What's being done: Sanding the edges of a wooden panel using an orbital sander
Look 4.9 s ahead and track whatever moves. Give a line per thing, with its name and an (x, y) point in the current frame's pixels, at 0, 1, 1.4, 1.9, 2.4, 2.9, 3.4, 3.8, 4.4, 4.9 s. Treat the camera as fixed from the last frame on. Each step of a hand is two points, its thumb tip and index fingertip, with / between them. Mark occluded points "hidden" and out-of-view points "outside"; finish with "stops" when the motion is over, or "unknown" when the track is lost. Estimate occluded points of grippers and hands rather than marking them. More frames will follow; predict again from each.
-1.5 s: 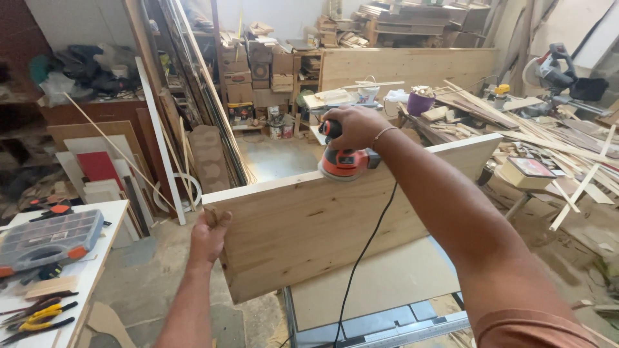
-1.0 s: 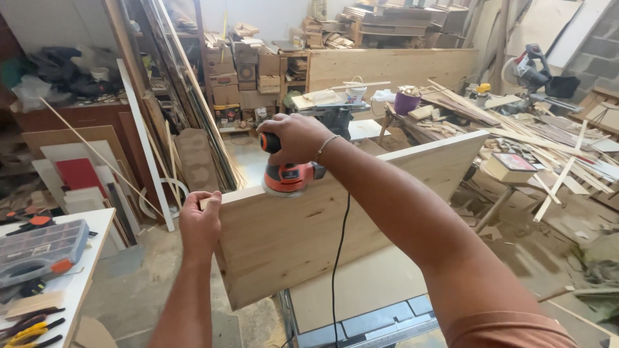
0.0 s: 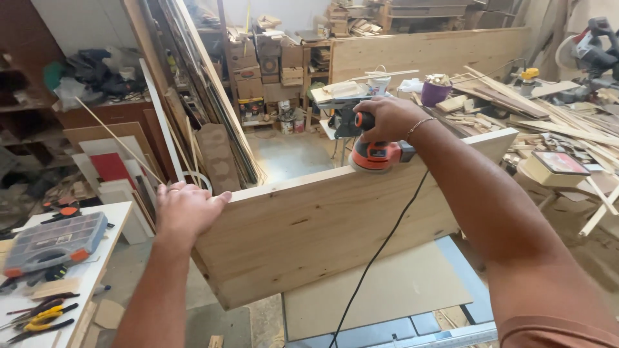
orange and black orbital sander: (374, 150) (457, 135) (482, 130) (509, 126) (529, 124) (526, 125) (497, 129) (477, 133) (441, 141) (403, 151)
large wooden panel: (343, 222) (358, 219) (364, 221) (371, 216) (374, 215) (372, 215) (370, 215) (363, 216) (355, 219) (344, 221)
left hand: (227, 190)/(214, 204) (289, 180)/(267, 198) (289, 183)/(265, 202) (288, 188)/(266, 206) (285, 190)/(265, 210) (285, 190)/(264, 208) (283, 184)/(267, 201) (281, 183)/(266, 200) (250, 189)/(240, 203) (213, 197)/(202, 211)
right hand: (362, 141)/(356, 112) (446, 125)/(440, 99) (472, 117)/(471, 99) (505, 111)/(503, 97) (525, 109)/(524, 100) (522, 108)/(521, 100) (492, 111)/(493, 99) (470, 117)/(468, 98) (433, 128)/(426, 107) (393, 139)/(385, 112)

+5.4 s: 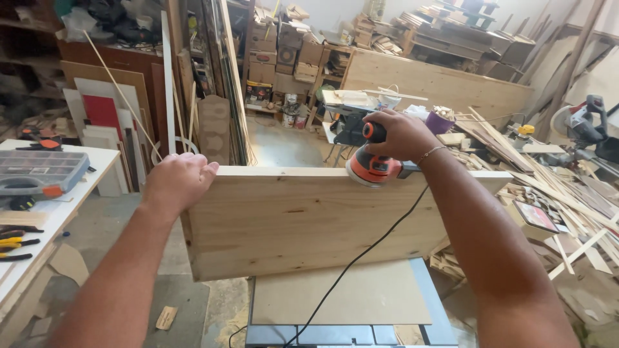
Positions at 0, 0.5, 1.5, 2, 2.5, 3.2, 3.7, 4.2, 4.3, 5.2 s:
orange and black orbital sander: (373, 162) (335, 163) (270, 167) (237, 166) (194, 167) (228, 163) (279, 162) (323, 161) (326, 160) (346, 161)
large wooden panel: (334, 220) (325, 221) (317, 225) (312, 226) (305, 226) (310, 226) (317, 224) (323, 223) (323, 223) (333, 216)
left hand: (214, 166)/(199, 175) (197, 167)/(192, 174) (172, 186)/(187, 186) (173, 188)/(193, 191) (179, 187)/(195, 191) (172, 187)/(192, 191) (176, 186)/(193, 188) (178, 186)/(180, 188) (179, 185)/(181, 188) (242, 169)/(226, 176)
right hand: (367, 150)/(364, 120) (328, 151)/(324, 118) (262, 155)/(253, 117) (222, 153)/(213, 112) (173, 153)/(166, 110) (214, 151)/(205, 109) (268, 150)/(262, 110) (316, 150)/(312, 116) (321, 150)/(317, 116) (339, 150)/(336, 118)

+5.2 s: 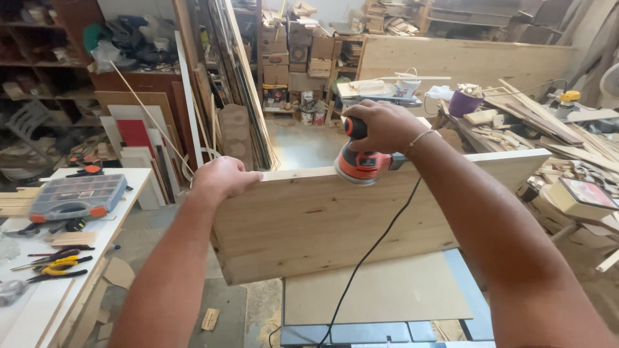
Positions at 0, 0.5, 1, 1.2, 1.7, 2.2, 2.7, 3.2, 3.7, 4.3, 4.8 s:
orange and black orbital sander: (362, 159) (390, 156) (423, 155) (450, 152) (448, 152) (405, 160) (367, 162) (324, 165) (282, 162) (273, 167) (360, 161)
large wooden panel: (353, 217) (361, 216) (374, 217) (375, 217) (375, 219) (375, 210) (331, 192) (321, 196) (328, 204) (331, 209) (337, 210)
left hand: (258, 179)/(244, 187) (254, 182)/(246, 187) (259, 166)/(247, 183) (259, 167)/(244, 187) (271, 171)/(247, 187) (257, 202)/(236, 184) (220, 203)/(213, 188) (208, 212)/(210, 203) (213, 216)/(210, 204) (214, 214)/(211, 202) (229, 202)/(218, 190)
right hand: (353, 149)/(347, 117) (380, 146)/(373, 115) (416, 145)/(407, 115) (441, 141)/(434, 112) (439, 140)/(430, 113) (405, 151)/(391, 123) (372, 156)/(358, 123) (333, 164)/(316, 128) (289, 160)/(269, 129) (279, 168)/(256, 135) (362, 155)/(345, 121)

